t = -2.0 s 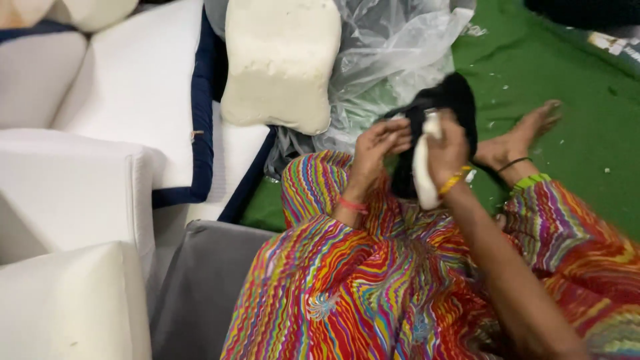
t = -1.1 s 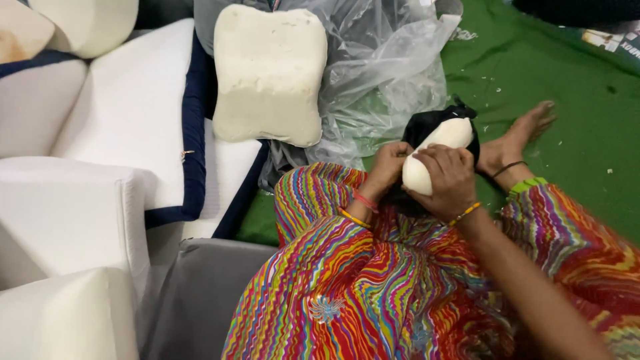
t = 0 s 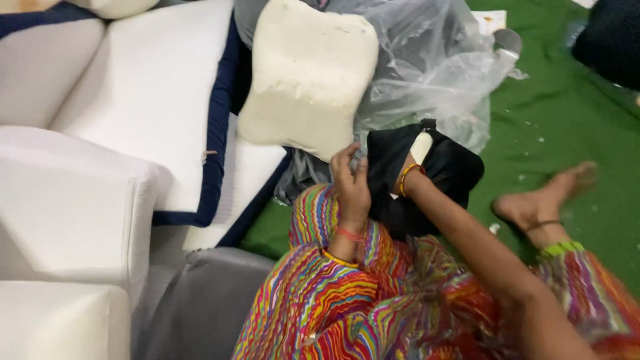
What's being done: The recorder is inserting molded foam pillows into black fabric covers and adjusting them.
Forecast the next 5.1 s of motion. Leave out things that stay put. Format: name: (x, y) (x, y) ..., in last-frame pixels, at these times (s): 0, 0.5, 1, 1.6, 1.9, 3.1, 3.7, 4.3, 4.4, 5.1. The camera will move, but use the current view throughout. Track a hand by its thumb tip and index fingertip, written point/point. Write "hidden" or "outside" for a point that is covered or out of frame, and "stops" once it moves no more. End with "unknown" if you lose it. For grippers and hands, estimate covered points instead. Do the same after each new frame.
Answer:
black fabric pillow cover: (425, 178) (440, 179) (441, 240) (425, 233) (424, 238) (431, 248) (452, 240) (441, 232) (447, 228) (473, 197)
cream molded foam pillow: (420, 152) (477, 156) hidden hidden hidden hidden hidden hidden hidden (506, 211)
left hand: (373, 161)/(370, 152) (403, 157)/(403, 149) (418, 171)/(414, 176) (437, 164)/(432, 165) (431, 167)/(429, 162) (457, 160)/(463, 164) (485, 238)/(473, 207) (500, 278)/(498, 273) (504, 281)/(501, 276) (418, 164)/(413, 170)
right hand: (378, 170)/(380, 163) (406, 188)/(409, 168) (435, 219)/(441, 196) (435, 215)/(443, 196) (445, 210)/(441, 201) (429, 223)/(434, 207) (428, 210)/(438, 193) (457, 239)/(457, 241) (459, 232)/(463, 232) (437, 198)/(452, 175)

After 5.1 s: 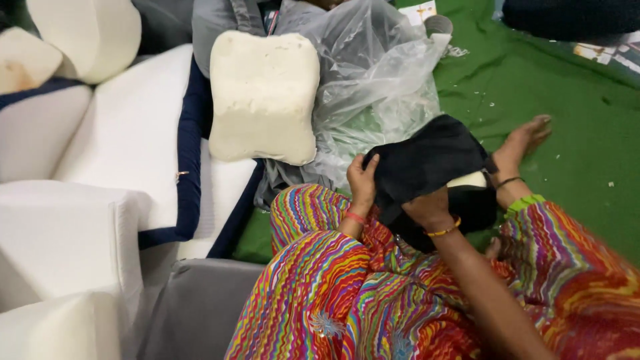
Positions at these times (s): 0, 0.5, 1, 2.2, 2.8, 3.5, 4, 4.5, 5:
black fabric pillow cover: (433, 175) (434, 197) (429, 200) (425, 214) (443, 226) (402, 221) (410, 239) (410, 231) (413, 252)
cream molded foam pillow: (466, 181) (472, 191) (465, 194) (457, 202) (453, 199) (449, 195) hidden hidden hidden
left hand: (377, 155)/(376, 162) (380, 150)/(374, 163) (360, 159)/(374, 157) (383, 182)/(387, 188) (403, 207)/(412, 188) (410, 166)/(415, 158) (407, 165)/(410, 165) (420, 170)/(433, 177) (404, 167)/(411, 170)
right hand: (399, 183)/(408, 157) (424, 200)/(428, 193) (400, 188)/(395, 173) (407, 204)/(402, 182) (446, 203)/(454, 182) (540, 124)/(553, 133) (540, 119)/(566, 132) (552, 122)/(562, 137) (552, 124)/(574, 136)

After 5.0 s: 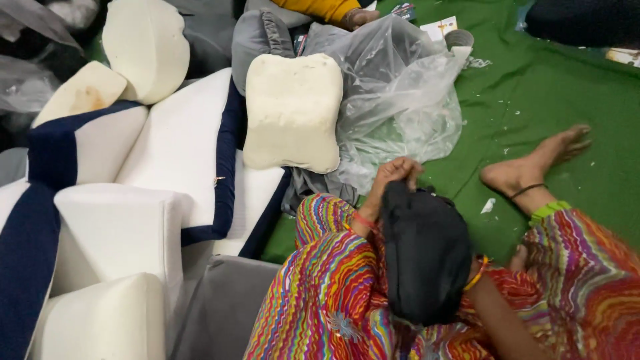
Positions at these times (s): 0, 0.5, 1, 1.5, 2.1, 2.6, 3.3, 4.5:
black fabric pillow cover: (425, 253) (427, 252) (425, 237) (403, 195) (405, 198) (408, 218) (436, 162) (392, 253)
cream molded foam pillow: hidden (449, 204) (471, 213) (417, 159) (403, 159) (430, 182) (421, 176) (426, 230)
left hand: (409, 168)/(416, 171) (429, 193)/(425, 194) (406, 163)/(412, 176) (384, 164)/(388, 159) (369, 162)/(362, 154) (366, 185)/(369, 182) (417, 159)/(408, 139) (341, 192)/(356, 193)
right hand: (560, 124)/(589, 135) (529, 126)/(560, 120) (503, 138)/(524, 113) (382, 201)/(382, 175) (376, 190)/(374, 171) (445, 202)/(450, 188) (424, 192)/(422, 181) (398, 259)/(396, 230)

